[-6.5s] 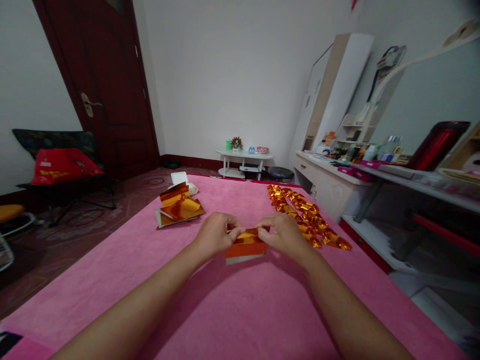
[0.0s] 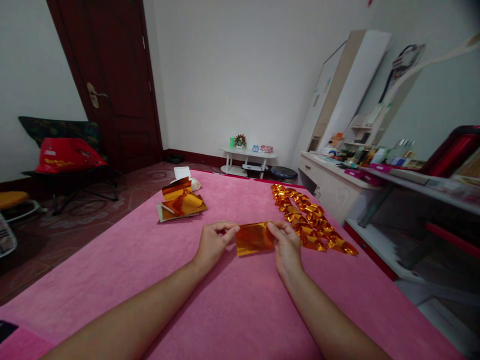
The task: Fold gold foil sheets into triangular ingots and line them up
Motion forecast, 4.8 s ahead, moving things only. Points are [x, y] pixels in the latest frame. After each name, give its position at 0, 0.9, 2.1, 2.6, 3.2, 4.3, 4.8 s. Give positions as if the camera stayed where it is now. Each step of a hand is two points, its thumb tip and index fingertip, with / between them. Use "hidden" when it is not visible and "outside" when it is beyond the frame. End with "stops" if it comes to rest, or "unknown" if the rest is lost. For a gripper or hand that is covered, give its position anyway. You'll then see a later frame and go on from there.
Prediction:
gold foil sheet with white back: [254, 239] [256, 241] [250, 255] [248, 254] [251, 256] [257, 251] [246, 255]
left hand: [238, 228]/[240, 231] [240, 230]/[237, 235] [238, 245]/[239, 246] [230, 243]/[238, 246] [242, 247]/[248, 253] [243, 245]/[242, 246] [243, 248]/[246, 244]
right hand: [270, 225]/[275, 225] [271, 224]/[276, 227] [265, 243]/[262, 243] [264, 243]/[262, 243] [264, 244]/[261, 242] [247, 258]/[238, 236] unknown

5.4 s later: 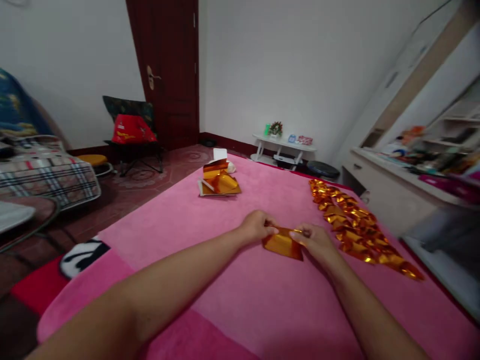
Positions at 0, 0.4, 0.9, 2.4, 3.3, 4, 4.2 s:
gold foil sheet with white back: [283, 243] [278, 236] [279, 244] [285, 254] [280, 228] [275, 225] [274, 225]
left hand: [277, 232]/[279, 230] [281, 219]/[277, 220] [285, 237]/[283, 230] [284, 225]/[275, 235] [283, 213]/[278, 217] unknown
right hand: [290, 234]/[297, 239] [289, 225]/[287, 230] [284, 231]/[287, 239] [288, 234]/[292, 245] [291, 223]/[285, 220] [311, 224]/[311, 230] [302, 223]/[299, 226]

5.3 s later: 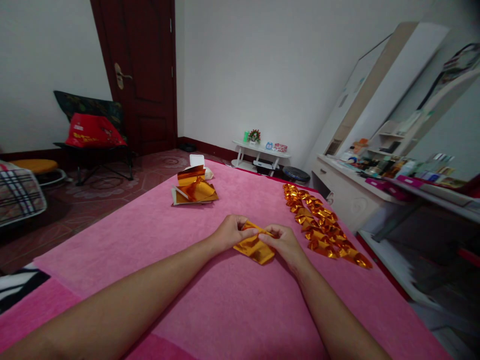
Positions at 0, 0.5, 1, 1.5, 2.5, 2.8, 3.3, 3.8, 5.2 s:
gold foil sheet with white back: [255, 245] [252, 247] [248, 231] [259, 233] [257, 248] [255, 234] [255, 231] [256, 236] [250, 231]
left hand: [259, 232]/[254, 236] [251, 219]/[241, 233] [245, 208]/[242, 223] [238, 201]/[255, 216] [255, 229]/[256, 223] [248, 216]/[247, 221] [246, 211]/[247, 219] [251, 225]/[248, 221] [247, 223]/[245, 219]
right hand: [259, 235]/[261, 237] [256, 233]/[256, 242] [262, 236]/[263, 213] [267, 220]/[264, 224] [263, 224]/[259, 235] [277, 215]/[262, 220] [268, 224]/[267, 222] [270, 222]/[265, 224] [267, 234]/[261, 224]

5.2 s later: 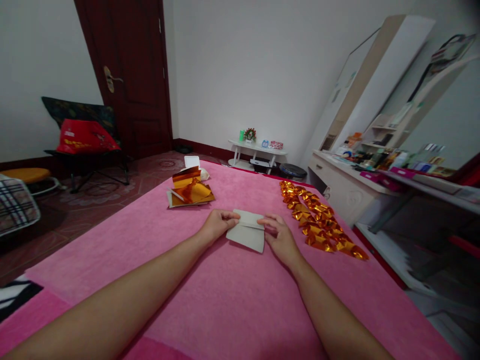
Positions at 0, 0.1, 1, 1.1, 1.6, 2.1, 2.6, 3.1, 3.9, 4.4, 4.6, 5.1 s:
gold foil sheet with white back: [247, 230] [247, 228] [253, 246] [252, 246] [251, 239] [252, 242] [251, 244] [251, 246] [252, 250] [255, 212] [253, 217] [250, 217]
left hand: [243, 222]/[242, 218] [242, 222]/[241, 218] [232, 253]/[252, 247] [234, 256]/[251, 246] [246, 247]/[246, 251] [242, 242]/[236, 252] [239, 245]/[233, 250] [239, 248]/[240, 227] [239, 251]/[238, 246] unknown
right hand: [264, 232]/[258, 222] [262, 235]/[255, 221] [276, 261]/[262, 249] [273, 262]/[261, 249] [266, 251]/[259, 252] [268, 247]/[270, 258] [267, 253]/[273, 259] [267, 256]/[269, 232] [266, 257]/[266, 245] [264, 219]/[266, 220] [261, 220]/[263, 220] [263, 223]/[271, 218]

